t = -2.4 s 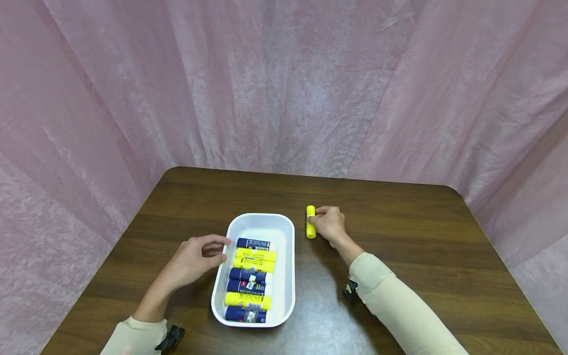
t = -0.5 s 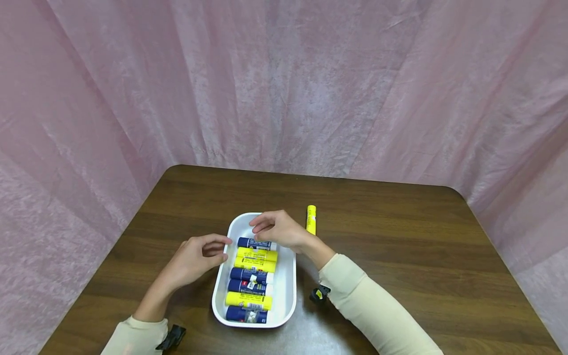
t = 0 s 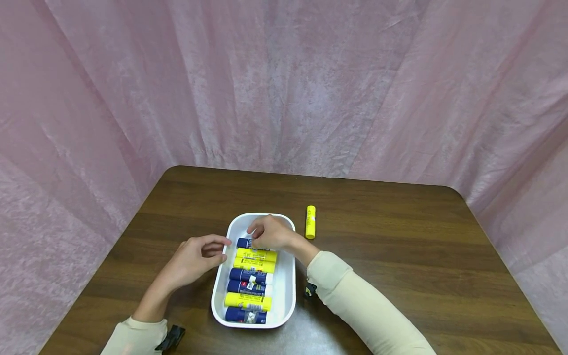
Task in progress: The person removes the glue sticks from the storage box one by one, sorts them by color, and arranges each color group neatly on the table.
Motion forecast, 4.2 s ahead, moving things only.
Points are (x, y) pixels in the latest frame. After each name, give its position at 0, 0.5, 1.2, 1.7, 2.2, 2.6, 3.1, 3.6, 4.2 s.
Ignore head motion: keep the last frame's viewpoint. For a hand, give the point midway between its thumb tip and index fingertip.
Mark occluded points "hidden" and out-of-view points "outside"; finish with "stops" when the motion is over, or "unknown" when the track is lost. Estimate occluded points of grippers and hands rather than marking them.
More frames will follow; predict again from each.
blue glue stick: (249, 244) (249, 243) (262, 227) (296, 231) (317, 258) (315, 272) (312, 272) stops
right hand: (248, 239) (247, 244) (258, 224) (291, 221) (314, 246) (313, 259) (308, 262) (307, 262) (296, 222)

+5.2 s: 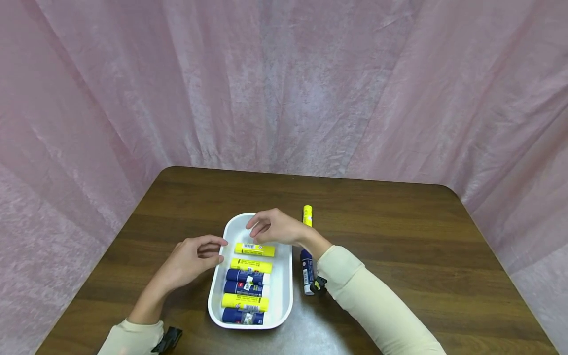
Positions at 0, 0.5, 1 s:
right hand: (249, 236) (247, 242) (245, 247)

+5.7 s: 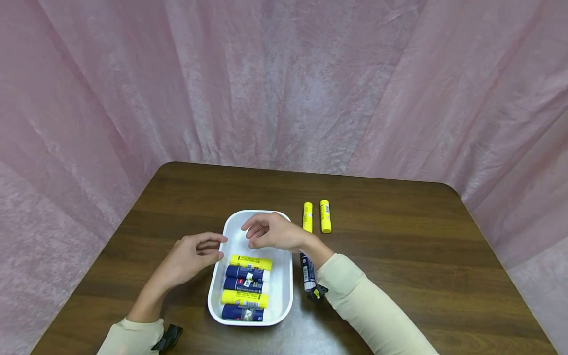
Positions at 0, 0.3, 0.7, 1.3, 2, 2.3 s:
yellow glue stick: (251, 262) (251, 262) (252, 263) (252, 263) (256, 238) (274, 216)
right hand: (244, 238) (238, 249) (239, 258) (239, 260) (246, 229) (265, 208)

